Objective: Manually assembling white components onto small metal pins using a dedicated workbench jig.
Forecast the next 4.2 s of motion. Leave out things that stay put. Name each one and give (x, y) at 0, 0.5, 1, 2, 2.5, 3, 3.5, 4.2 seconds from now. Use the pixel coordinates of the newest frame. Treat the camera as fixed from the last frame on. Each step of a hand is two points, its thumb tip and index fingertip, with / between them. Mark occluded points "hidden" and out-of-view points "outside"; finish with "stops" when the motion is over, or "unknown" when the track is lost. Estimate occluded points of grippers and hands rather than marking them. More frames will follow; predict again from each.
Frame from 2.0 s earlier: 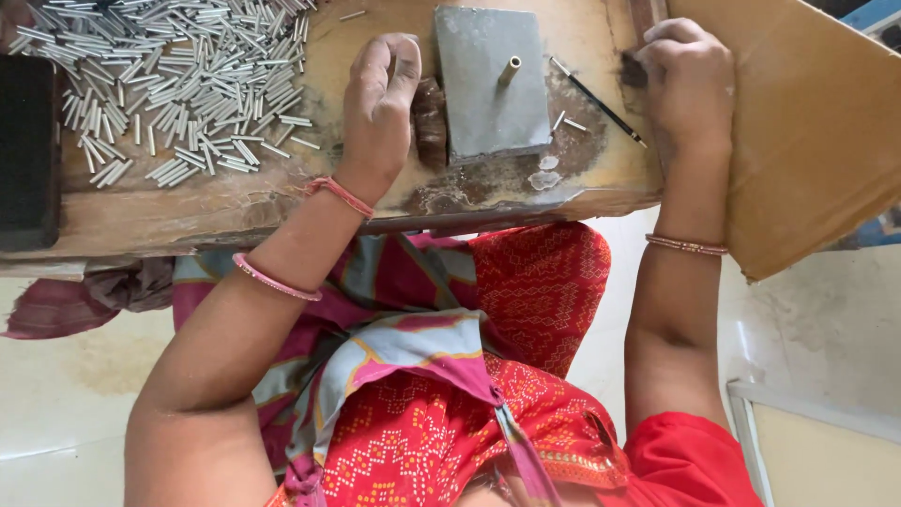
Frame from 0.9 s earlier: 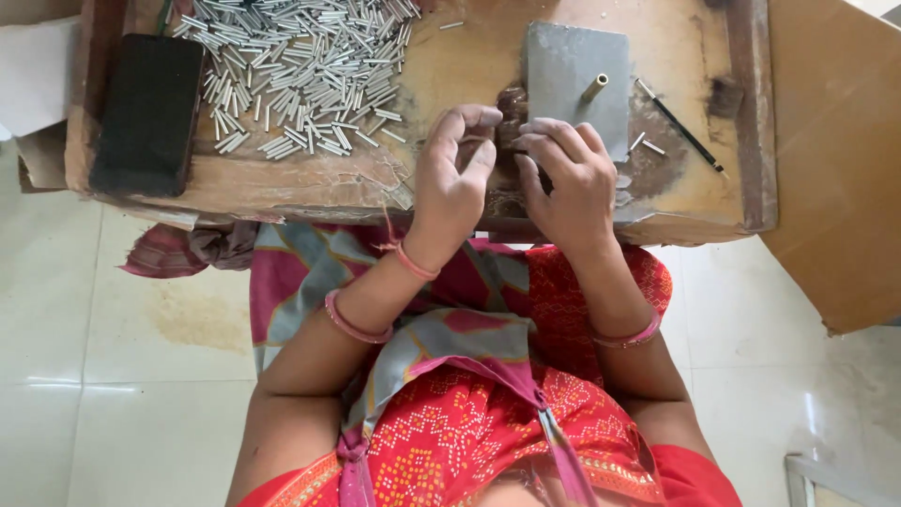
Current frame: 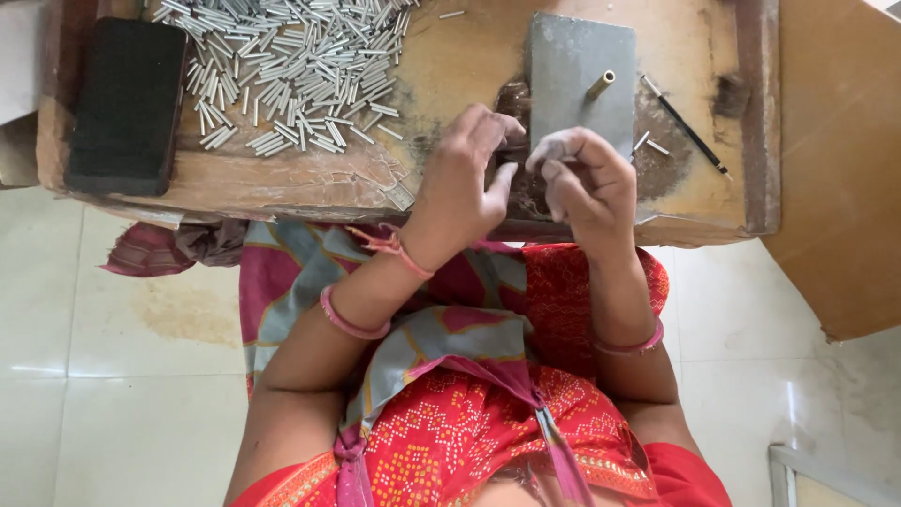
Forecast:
small white pin: (390, 132) (390, 132) (390, 132) (494, 199) (550, 235) (559, 249) (552, 251) (563, 271)
small translucent film piece: hidden (555, 208) (543, 203) (576, 208) (581, 233) hidden hidden hidden
left hand: (508, 170)/(516, 143) (544, 217)/(542, 210) (488, 179)/(491, 171) (551, 234)/(570, 218) (556, 263)/(574, 244) (561, 256)/(551, 248) (551, 258)/(542, 252) (549, 261)/(539, 264)
right hand: (552, 165)/(550, 160) (551, 230)/(549, 210) (546, 209)/(550, 205) (583, 220)/(578, 218) (582, 258)/(583, 239) (592, 253)/(594, 248) (572, 253)/(575, 246) (567, 260)/(582, 258)

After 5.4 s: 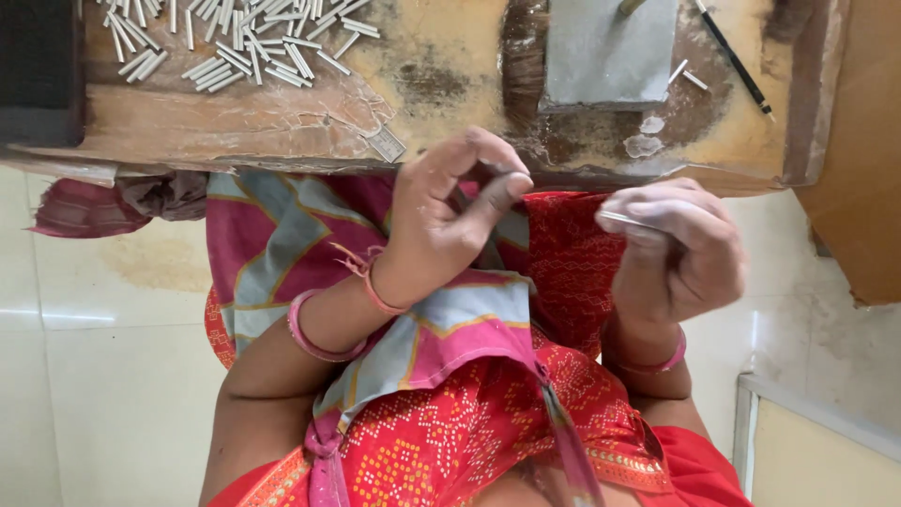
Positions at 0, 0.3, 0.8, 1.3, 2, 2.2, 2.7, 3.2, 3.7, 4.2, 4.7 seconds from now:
small translucent film piece: hidden hidden hidden hidden (529, 75) (536, 92) (556, 141) (544, 150) (545, 144) (571, 155) (572, 185)
left hand: (523, 180)/(511, 174) (479, 149)/(468, 143) (514, 122)/(523, 90) (493, 139)/(501, 43) (505, 89)/(509, 67) (523, 126)/(547, 65) (545, 144)/(532, 139) (449, 89)/(456, 71) (416, 87)/(429, 58) (550, 186)/(567, 160) (554, 212)/(564, 194)
right hand: (614, 210)/(628, 207) (559, 183)/(561, 177) (704, 74)/(711, 78) (539, 91)/(533, 74) (555, 74)/(564, 69) (579, 118)/(582, 109) (548, 167)/(579, 134) (545, 157)/(550, 151) (543, 154)/(552, 145) (583, 169)/(576, 164) (564, 220)/(567, 202)

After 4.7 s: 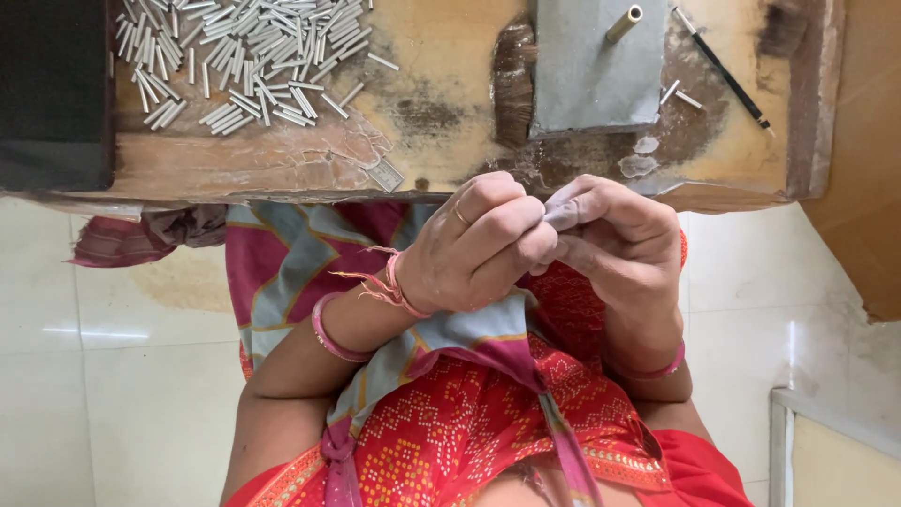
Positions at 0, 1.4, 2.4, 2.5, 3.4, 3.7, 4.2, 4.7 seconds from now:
small white pin: hidden (552, 222) (562, 240) (562, 241) hidden hidden hidden hidden
left hand: (543, 239)/(549, 223) (539, 231)/(530, 220) (552, 240)/(538, 235) (550, 243)/(537, 244) (544, 227)/(526, 233) (512, 197)/(500, 198) (507, 170)/(519, 132) (490, 160)/(494, 89)
right hand: (554, 245)/(556, 228) (549, 228)/(562, 207) (563, 236)/(581, 232) (565, 236)/(582, 232) (541, 228)/(551, 214) (593, 213)/(591, 206) (581, 178)/(586, 177) (600, 115)/(598, 120)

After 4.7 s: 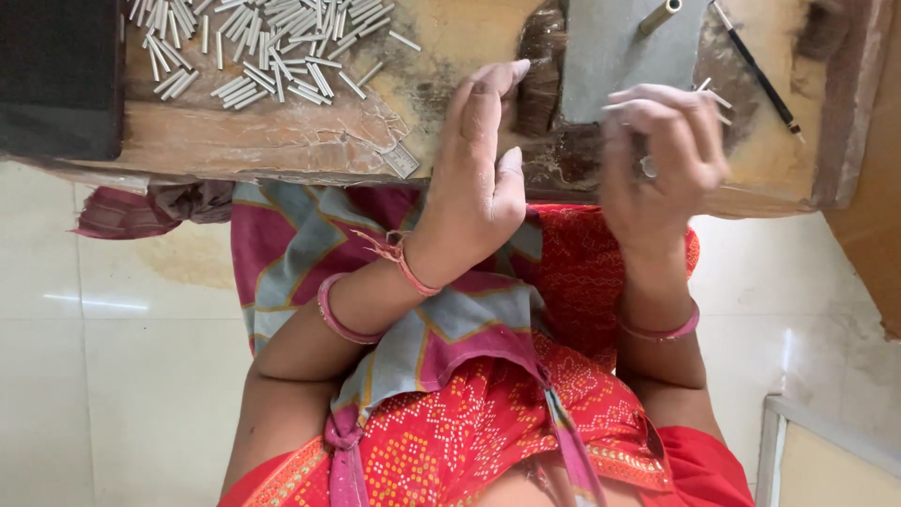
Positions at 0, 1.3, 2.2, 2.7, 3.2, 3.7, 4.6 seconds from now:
small white pin: (404, 41) (404, 41) hidden hidden hidden (588, 226) (578, 224)
small translucent film piece: hidden (578, 160) (558, 170) (598, 157) (582, 200) hidden hidden
left hand: (504, 153)/(512, 79) (558, 180)/(569, 168) (379, 69)/(390, 52) (555, 181)/(571, 167) (567, 231)/(578, 207) (565, 227)/(567, 223) (561, 221)/(549, 221)
right hand: (620, 111)/(618, 115) (584, 183)/(575, 165) (557, 175)/(559, 169) (603, 174)/(596, 168) (600, 217)/(589, 198) (614, 235)/(615, 231) (583, 219)/(594, 213)

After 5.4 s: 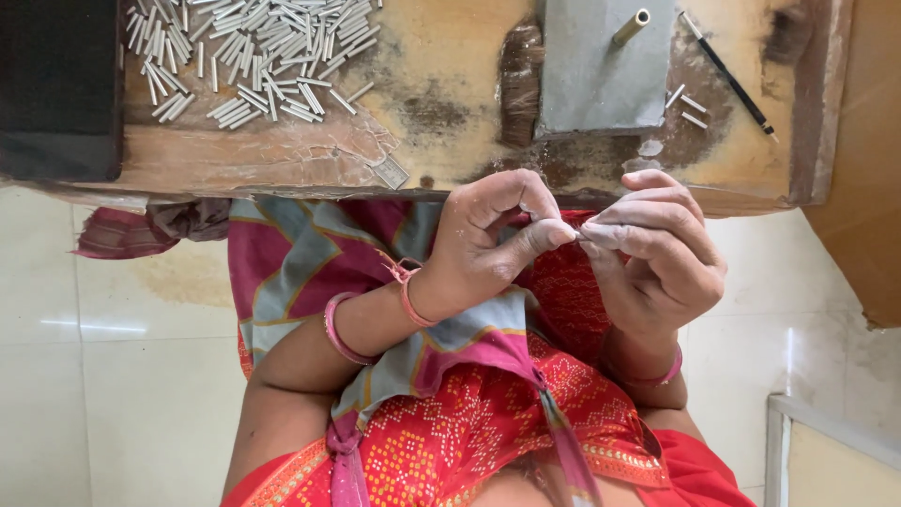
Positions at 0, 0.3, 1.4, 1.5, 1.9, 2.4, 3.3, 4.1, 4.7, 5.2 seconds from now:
small white pin: (580, 235) (580, 233) hidden hidden hidden (708, 103) stops
small translucent film piece: hidden hidden hidden hidden hidden hidden (568, 190) (551, 184) (554, 173) (584, 188)
left hand: (566, 232)/(552, 230) (572, 234)/(553, 227) (510, 153)/(524, 117) (507, 139)/(524, 110) (485, 158)/(510, 107) (482, 140)/(508, 88) (551, 212)/(561, 204) (487, 155)/(486, 140) (464, 154)/(489, 127) (559, 224)/(577, 200)
right hand: (583, 228)/(597, 229) (585, 229)/(602, 227) (567, 186)/(576, 182) (633, 149)/(656, 157) (657, 121)/(653, 124) (533, 127)/(527, 106) (580, 211)/(565, 195) (550, 186)/(559, 184) (551, 180)/(559, 176) (594, 201)/(587, 197)

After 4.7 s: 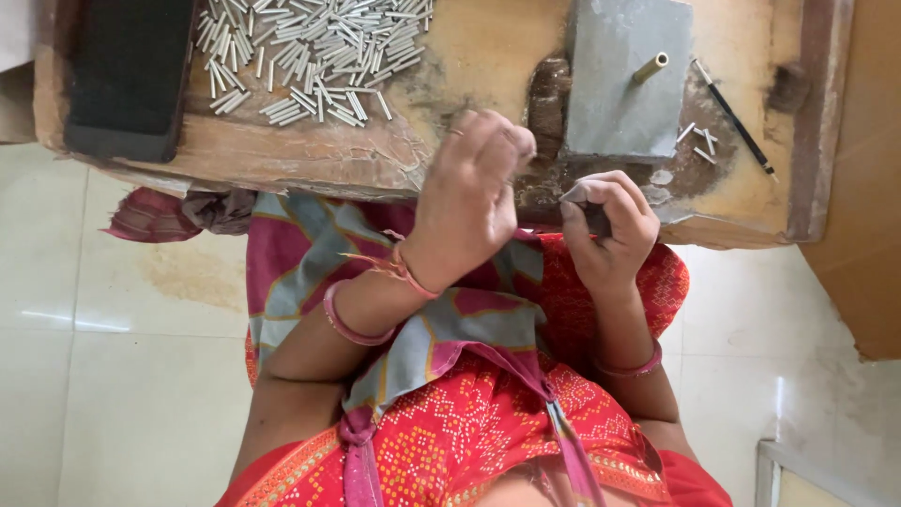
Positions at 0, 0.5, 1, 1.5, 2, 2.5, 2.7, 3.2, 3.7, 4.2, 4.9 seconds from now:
small white pin: hidden hidden hidden (614, 254) (609, 253) (623, 252) (620, 256) (621, 258) (630, 263) (630, 259) (629, 252)
small translucent film piece: (574, 194) (602, 210) (610, 250) hidden hidden hidden hidden hidden hidden hidden hidden
left hand: (496, 170)/(522, 147) (582, 236)/(602, 213) (594, 278)/(602, 262) (584, 257)/(576, 250) (581, 258)/(575, 251) (583, 256)/(575, 244) (587, 257)/(578, 247) (595, 255)/(582, 252) (600, 261)/(582, 260) (603, 269)/(584, 262) (571, 233)/(555, 239)
right hand: (571, 201)/(579, 198) (611, 221)/(605, 217) (595, 282)/(604, 272) (623, 263)/(625, 259) (604, 254)/(615, 254) (591, 264)/(629, 214) (606, 256)/(621, 250) (604, 252)/(623, 251) (620, 252)/(637, 254) (615, 270)/(622, 266) (621, 241)/(631, 236)

